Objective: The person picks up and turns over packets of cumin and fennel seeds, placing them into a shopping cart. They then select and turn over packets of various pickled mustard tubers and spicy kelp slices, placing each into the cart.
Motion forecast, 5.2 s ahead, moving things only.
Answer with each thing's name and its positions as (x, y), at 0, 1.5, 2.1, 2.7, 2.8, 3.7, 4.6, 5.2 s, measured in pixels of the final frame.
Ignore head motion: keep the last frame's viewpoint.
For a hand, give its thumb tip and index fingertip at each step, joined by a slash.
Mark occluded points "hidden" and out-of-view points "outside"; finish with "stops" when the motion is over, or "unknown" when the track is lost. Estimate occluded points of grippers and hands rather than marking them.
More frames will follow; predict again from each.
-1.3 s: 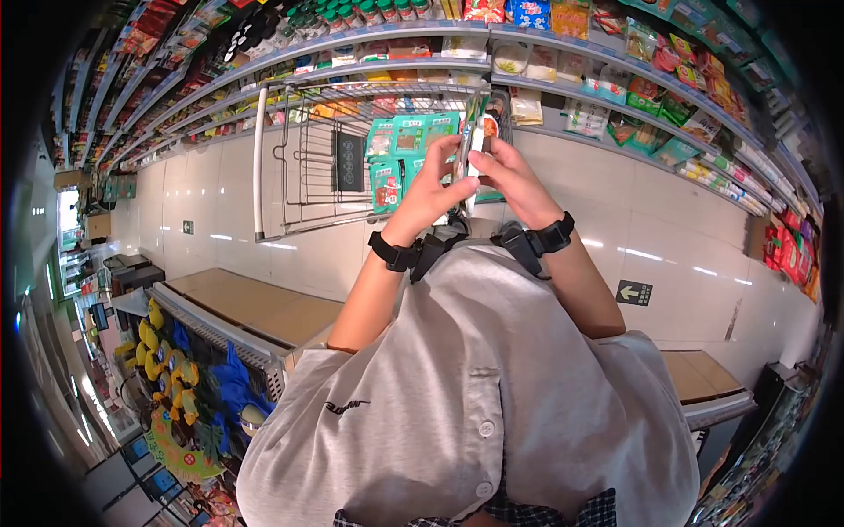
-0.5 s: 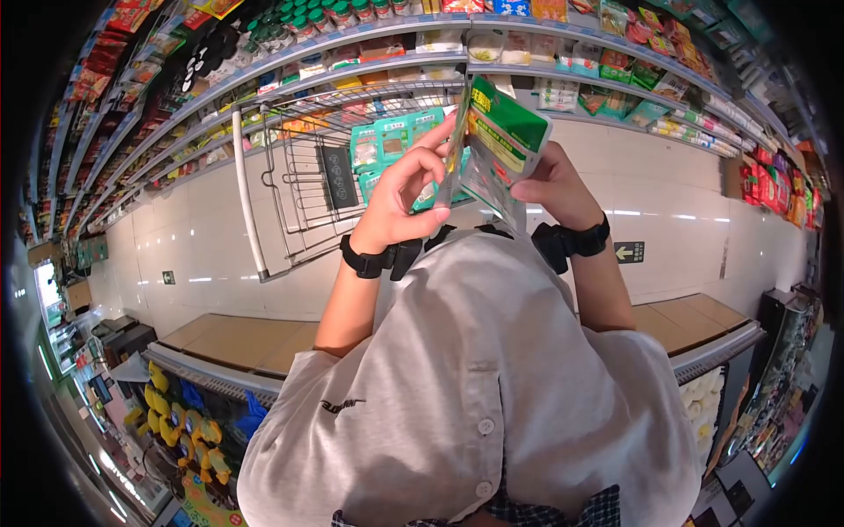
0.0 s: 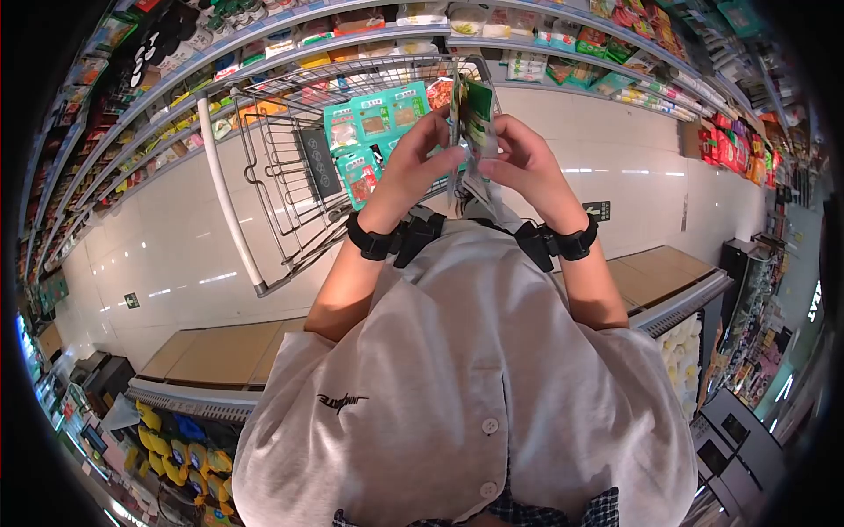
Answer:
green-and-white pickled mustard packet: (455, 138) (478, 79) (492, 117) (443, 96) hidden hidden hidden hidden
green-and-white pickled mustard packet: (477, 142) (620, 139) (534, 130) (472, 96) (468, 91) (463, 83) stops
left hand: (457, 150)/(462, 128) (443, 65)/(505, 58) (504, 111)/(503, 106) (463, 107)/(454, 103) (457, 101)/(445, 96) (360, 113)/(361, 106) unknown
right hand: (480, 168)/(483, 142) (627, 130)/(591, 109) (542, 128)/(548, 100) (481, 124)/(483, 106) (466, 116)/(468, 102) (459, 163)/(453, 163) unknown

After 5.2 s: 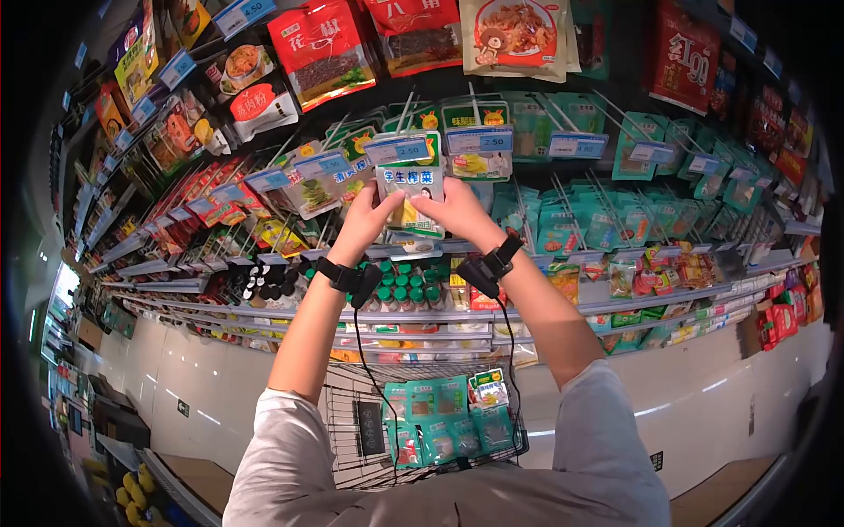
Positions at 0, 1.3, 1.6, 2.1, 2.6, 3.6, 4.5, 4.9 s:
student pickled mustard tuber packet: hidden (372, 454) (396, 475) (443, 463) (453, 454) (452, 448) (425, 439) (447, 443)
student pickled mustard tuber packet: (410, 184) (423, 463) (471, 469) (509, 454) (514, 449) (488, 449) (464, 437) (462, 447)
left hand: (399, 190)/(394, 175) (379, 468)/(386, 455) (399, 492)/(396, 476) (438, 476)/(435, 463) (444, 461)/(444, 448) (431, 453)/(425, 428) (430, 441)/(451, 430) (451, 443)/(465, 437)
right hand: (415, 202)/(420, 196) (431, 474)/(431, 458) (482, 482)/(477, 471) (516, 458)/(506, 447) (536, 443)/(514, 438) (482, 454)/(468, 443) (472, 439)/(483, 411) (458, 466)/(469, 443)

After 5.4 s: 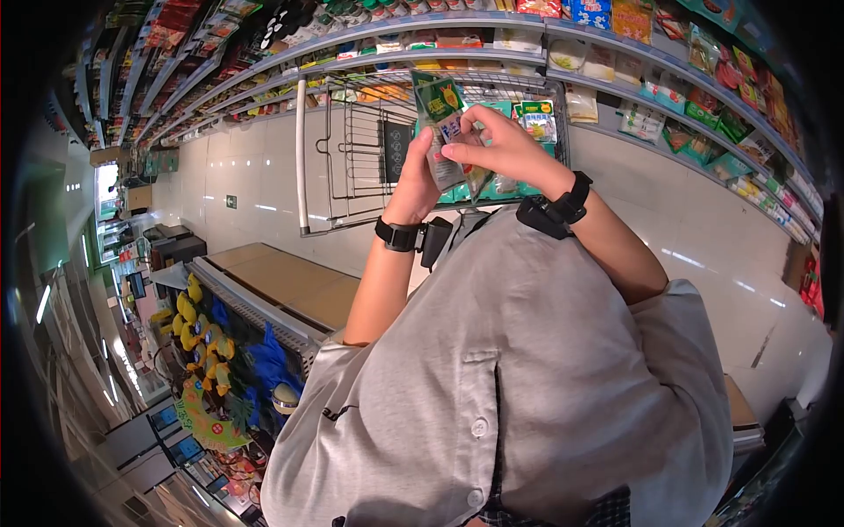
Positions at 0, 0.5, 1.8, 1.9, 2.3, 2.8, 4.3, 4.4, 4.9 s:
student pickled mustard tuber packet: (430, 129) (390, 158) (300, 190) (300, 192) (301, 173) (279, 172) hidden hidden hidden
student pickled mustard tuber packet: (452, 129) (465, 132) (408, 138) (397, 144) (405, 145) (447, 113) (497, 117) stops
left hand: (429, 128)/(468, 127) (374, 178)/(411, 136) (261, 195)/(322, 162) (264, 194)/(319, 165) (273, 171)/(318, 148) (256, 178)/(285, 154) (480, 134)/(482, 131) (470, 114)/(472, 117) (303, 3)/outside
right hand: (451, 151)/(467, 135) (475, 140)/(438, 123) (407, 118)/(353, 135) (396, 122)/(340, 140) (386, 130)/(354, 133) (414, 99)/(384, 100) (498, 135)/(501, 126) (494, 140)/(497, 135) (467, 14)/(464, 11)

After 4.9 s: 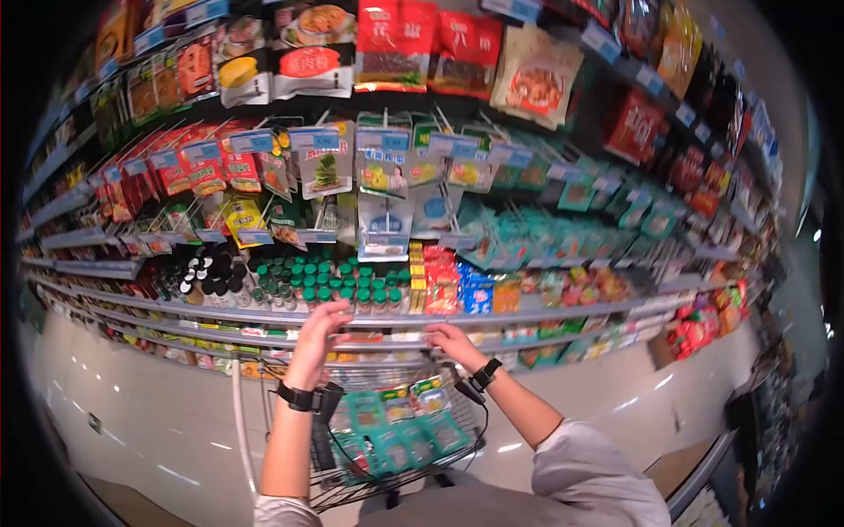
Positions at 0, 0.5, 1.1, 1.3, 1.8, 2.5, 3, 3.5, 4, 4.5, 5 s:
refreshing pickled mustard tuber packet: hidden hidden hidden hidden (344, 270) (254, 441) (240, 463) (269, 485) (265, 493) (258, 492) (275, 483)
refreshing pickled mustard tuber packet: (384, 165) (384, 165) (382, 162) (390, 172) (371, 323) (289, 447) (324, 448) (335, 439) (323, 448) (326, 445) (327, 455)
left hand: (336, 316)/(346, 306) (370, 158)/(356, 146) (386, 161)/(373, 163) (380, 167)/(376, 162) (339, 323)/(357, 315) (264, 459)/(270, 439) (231, 474)/(240, 460) (240, 492)/(254, 476) (222, 502)/(246, 470) (230, 503)/(250, 472) (254, 495)/(268, 472)
right hand: (431, 336)/(424, 331) (411, 175)/(418, 158) (395, 172)/(403, 162) (397, 180)/(394, 169) (380, 342)/(371, 321) (308, 467)/(303, 437) (334, 457)/(324, 444) (350, 453)/(316, 418) (346, 437)/(305, 432) (349, 432)/(314, 430) (342, 437)/(313, 439)

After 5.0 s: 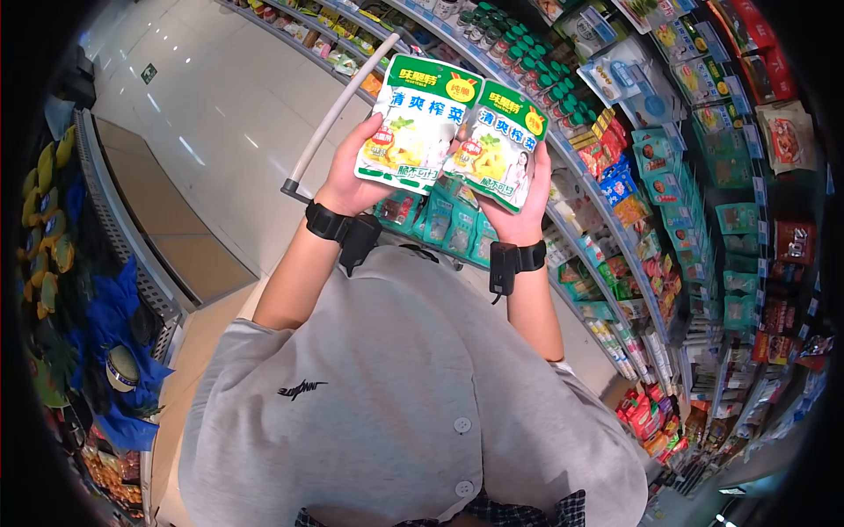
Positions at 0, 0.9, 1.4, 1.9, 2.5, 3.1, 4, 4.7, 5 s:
refreshing pickled mustard tuber packet: (417, 124) (439, 151) (450, 161) (467, 166) (568, 145) (551, 147) (438, 126) (449, 123) (493, 132)
refreshing pickled mustard tuber packet: (498, 145) (457, 212) (494, 170) (487, 160) (616, 171) (592, 165) (471, 128) (512, 139) (540, 150)
left hand: (379, 116)/(418, 109) (421, 147)/(437, 144) (445, 163)/(436, 134) (472, 154)/(472, 152) (574, 116)/(575, 130) (558, 115)/(552, 123) (412, 100)/(448, 115) (410, 113)/(461, 113) (467, 119)/(497, 122)
right hand: (541, 141)/(503, 120) (461, 163)/(443, 158) (491, 170)/(469, 161) (492, 163)/(480, 159) (631, 183)/(605, 155) (601, 172)/(580, 160) (450, 159)/(467, 158) (528, 146)/(507, 129) (536, 181)/(544, 143)

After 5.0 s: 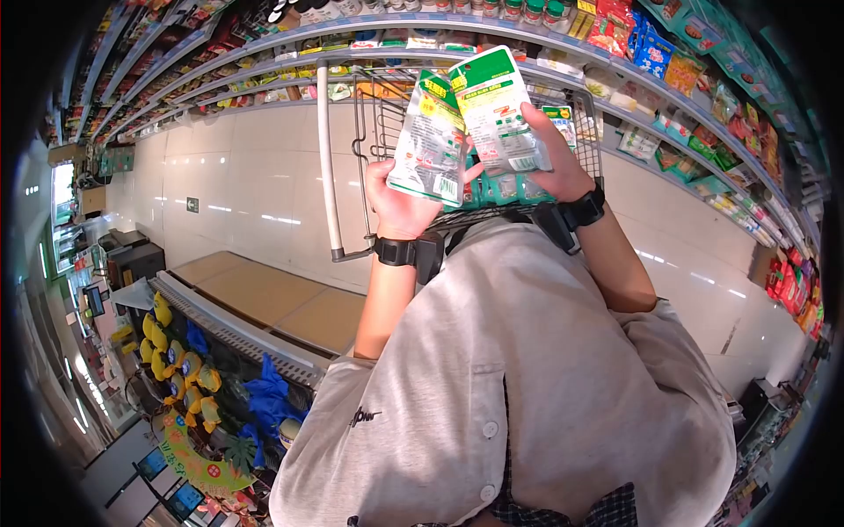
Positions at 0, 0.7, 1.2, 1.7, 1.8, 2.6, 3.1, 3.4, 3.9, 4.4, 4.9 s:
refreshing pickled mustard tuber packet: (431, 138) (456, 142) (403, 153) (345, 136) (350, 134) (357, 103) (339, 131) (325, 136) (311, 153) hidden hidden
refreshing pickled mustard tuber packet: (500, 112) (505, 112) (447, 121) (415, 102) (414, 99) (429, 98) (363, 120) (335, 133) (340, 142) (381, 124) (444, 135)
left hand: (387, 160)/(435, 116) (411, 155)/(447, 132) (377, 156)/(402, 139) (313, 141)/(343, 125) (322, 138)/(345, 118) (339, 114)/(350, 83) (325, 123)/(348, 105) (318, 131)/(337, 115) (300, 136)/(329, 127) (362, 125)/(376, 116) (440, 135)/(437, 127)
right hand: (515, 155)/(503, 97) (523, 112)/(493, 110) (460, 117)/(436, 121) (425, 152)/(424, 97) (412, 143)/(421, 89) (428, 114)/(429, 95) (374, 109)/(381, 99) (331, 124)/(348, 109) (332, 148)/(334, 133) (406, 119)/(417, 99) (453, 144)/(459, 137)

